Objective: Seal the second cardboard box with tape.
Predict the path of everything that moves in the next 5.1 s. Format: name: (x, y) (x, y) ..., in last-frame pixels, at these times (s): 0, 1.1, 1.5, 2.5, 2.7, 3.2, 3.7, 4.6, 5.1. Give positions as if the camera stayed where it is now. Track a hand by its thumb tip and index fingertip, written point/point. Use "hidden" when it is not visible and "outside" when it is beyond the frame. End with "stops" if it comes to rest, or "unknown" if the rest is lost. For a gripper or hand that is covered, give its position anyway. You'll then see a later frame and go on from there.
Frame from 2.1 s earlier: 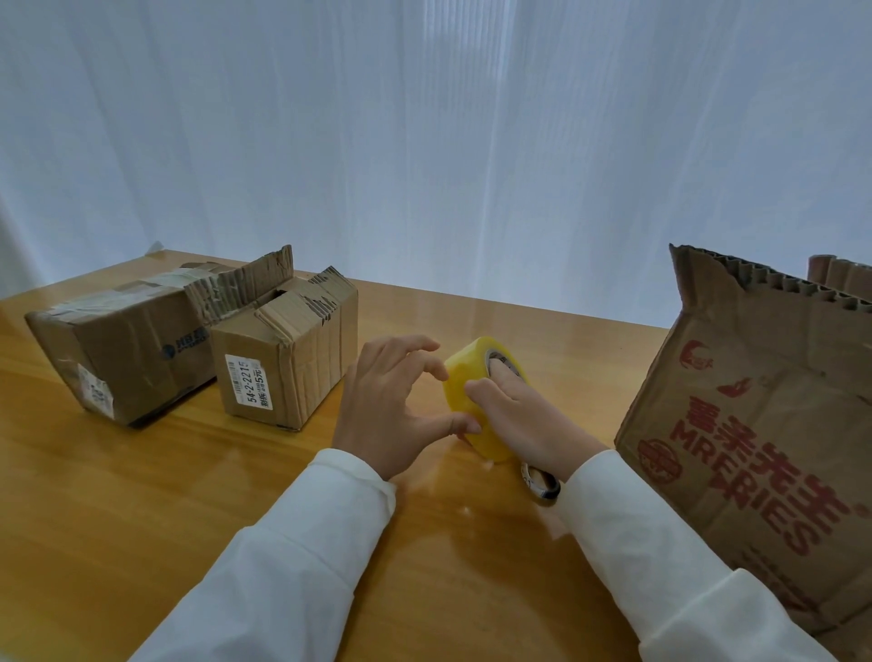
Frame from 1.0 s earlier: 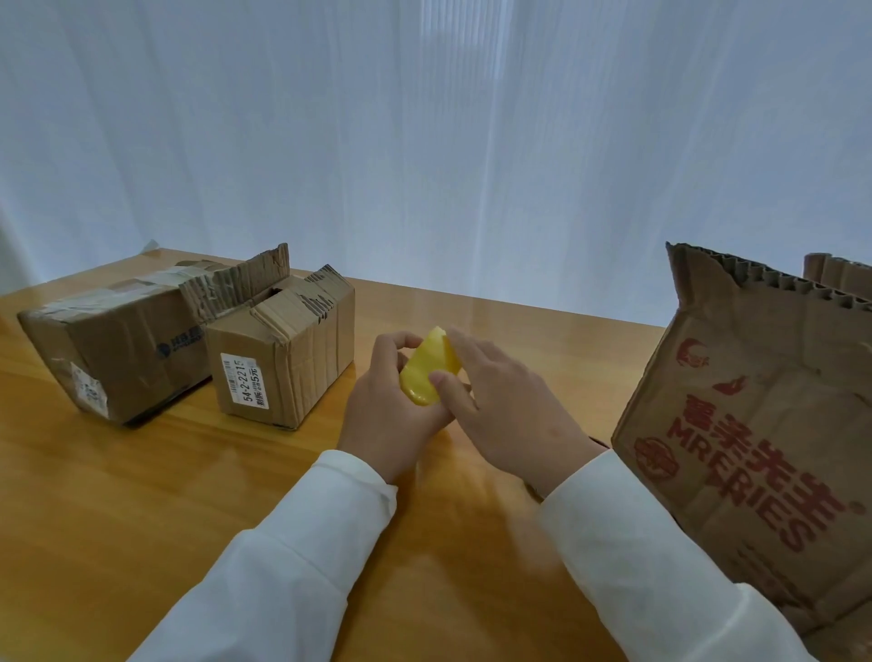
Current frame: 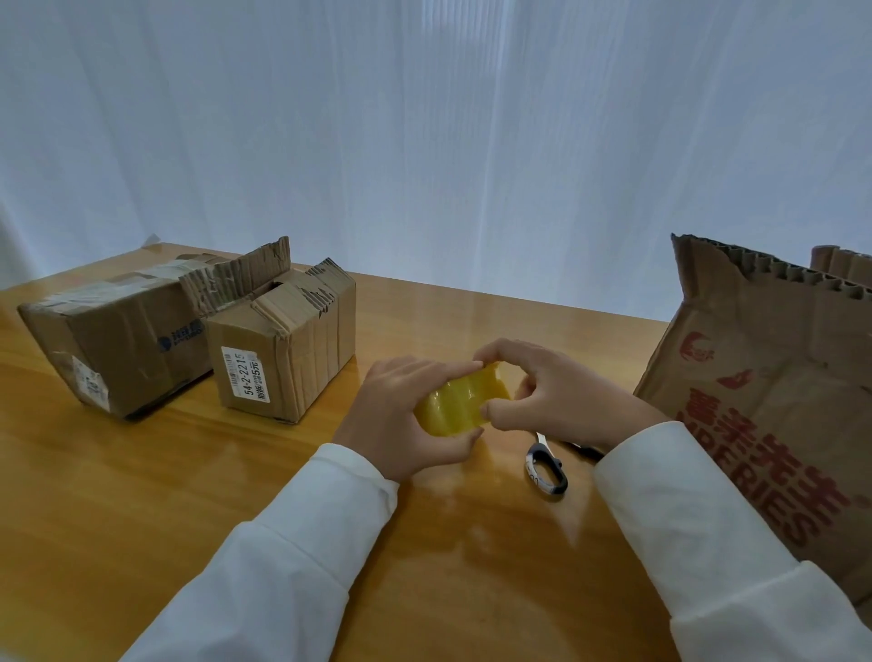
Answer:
yellow packing tape roll: (463, 400) (485, 397) (485, 401) (477, 415) (484, 405) (478, 382) (469, 378) (488, 410) (491, 407)
left hand: (486, 429)/(481, 358) (461, 386)/(457, 348) (466, 389)/(452, 363) (454, 370)/(449, 343) (475, 381)/(461, 338) (463, 383)/(447, 349) (467, 404)/(439, 361) (463, 411)/(468, 391) (451, 411)/(464, 387)
right hand: (480, 404)/(466, 367) (450, 354)/(467, 371) (450, 357)/(470, 368) (474, 337)/(470, 394) (464, 330)/(458, 373) (457, 360)/(466, 347) (451, 383)/(455, 371) (461, 381)/(514, 415) (475, 378)/(531, 406)

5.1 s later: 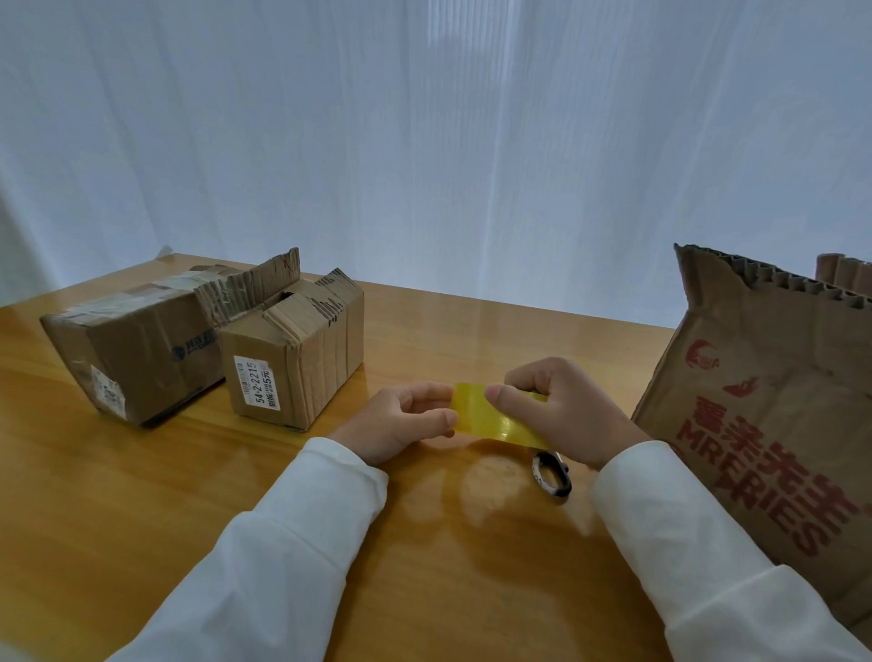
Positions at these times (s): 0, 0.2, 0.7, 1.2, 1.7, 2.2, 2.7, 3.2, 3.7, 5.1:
yellow packing tape roll: (499, 415) (498, 414) (454, 380) (448, 409) (446, 399) (446, 395) (449, 402) (443, 402) (440, 402) (429, 396)
left hand: (459, 418)/(472, 395) (450, 409)/(461, 390) (430, 352)/(430, 383) (408, 357)/(434, 392) (393, 353)/(426, 384) (395, 341)/(417, 378) (402, 362)/(408, 393) (397, 354)/(406, 393) (392, 350)/(407, 384) (369, 344)/(393, 375)
right hand: (482, 386)/(538, 414) (489, 382)/(538, 412) (465, 373)/(470, 347) (482, 419)/(456, 397) (462, 386)/(445, 366) (443, 399)/(454, 377) (438, 404)/(439, 394) (464, 410)/(440, 392) (444, 405)/(445, 400) (455, 411)/(435, 385)

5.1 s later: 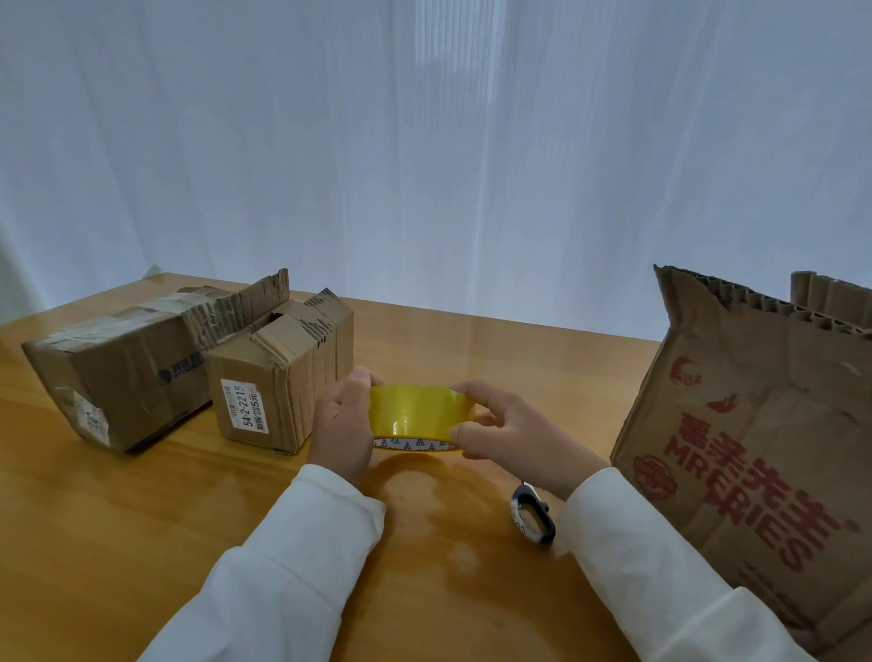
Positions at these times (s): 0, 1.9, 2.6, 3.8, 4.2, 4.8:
yellow packing tape roll: (418, 416) (411, 412) (408, 409) (409, 408) (411, 409) (449, 411)
left hand: (358, 365)/(382, 396) (359, 359)/(369, 384) (344, 363)/(368, 385) (344, 363)/(368, 385) (345, 361)/(369, 390) (373, 352)/(398, 361)
right hand: (444, 432)/(425, 406) (435, 409)/(431, 385) (457, 414)/(433, 376) (456, 396)/(437, 371) (442, 413)/(434, 376) (429, 401)/(451, 421)

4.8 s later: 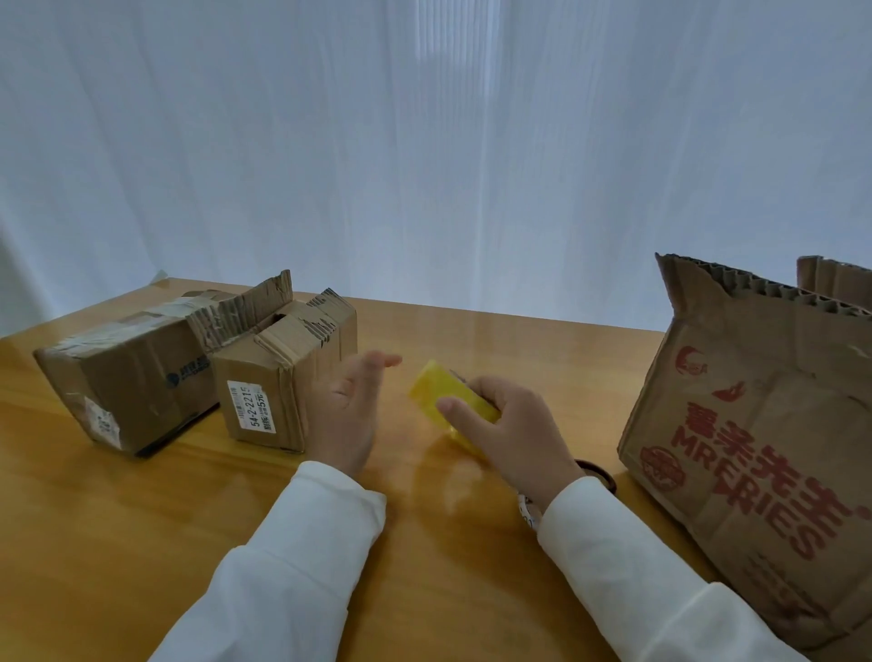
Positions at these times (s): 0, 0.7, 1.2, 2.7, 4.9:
yellow packing tape roll: (454, 407) (479, 398) (479, 399) (441, 416) hidden
small cardboard box with barcode label: (283, 374) (283, 374) (283, 374) (283, 374) (334, 504)
left hand: (376, 349)/(401, 358) (437, 394)/(436, 397) (445, 397)/(444, 402) (405, 349)/(395, 354) (286, 482)/(326, 426)
right hand: (433, 397)/(456, 416) (449, 407)/(473, 410) (455, 415)/(474, 418) (400, 394)/(448, 372) unknown

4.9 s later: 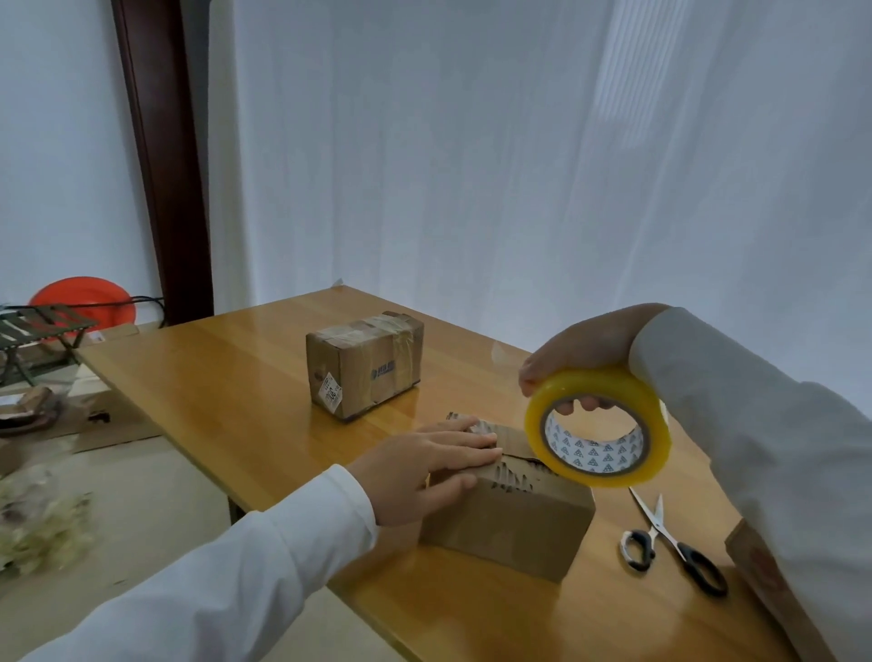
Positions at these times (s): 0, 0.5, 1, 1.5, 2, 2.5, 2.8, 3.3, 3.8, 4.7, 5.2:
yellow packing tape roll: hidden hidden (517, 423) (522, 424) (513, 429) (511, 429) (486, 428) (678, 496) (686, 509) (671, 532) (683, 533)
left hand: (476, 472)/(503, 443) (421, 370)/(428, 422) (443, 412)/(434, 435) (437, 418)/(427, 437) (436, 433)/(440, 458) (421, 414)/(426, 423) (466, 402)/(475, 410) (457, 403)/(460, 413) (486, 403)/(466, 423) (559, 425)/(541, 445) (550, 424)/(524, 442)

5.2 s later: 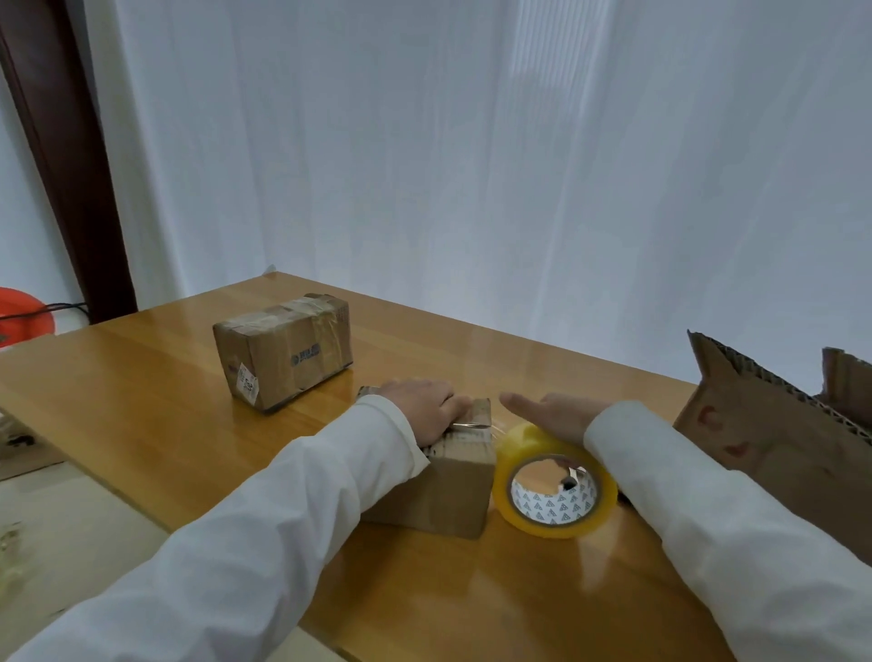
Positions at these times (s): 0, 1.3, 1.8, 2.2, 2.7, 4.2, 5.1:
yellow packing tape roll: (555, 482) (503, 440) (503, 440) (503, 440) (503, 440) (520, 435) (526, 454)
small cardboard box with barcode label: (429, 467) (392, 455) (387, 455) (376, 447) (371, 447) (359, 447) (340, 437)
black-handled scissors: (574, 479) (582, 470) (584, 462) (537, 400) (494, 455) (572, 376) (546, 397)
left hand: (468, 391)/(446, 411) (418, 372)/(401, 384) (411, 371)/(392, 388) (399, 365)/(383, 383) (396, 365)/(380, 387) (411, 407)/(404, 413) (496, 382)/(488, 394)
right hand: (497, 388)/(532, 446) (569, 464)/(600, 461) (581, 469)/(606, 464) (531, 377)/(508, 452) (501, 424)/(470, 507) (527, 370)/(543, 392) (508, 406)/(513, 421)

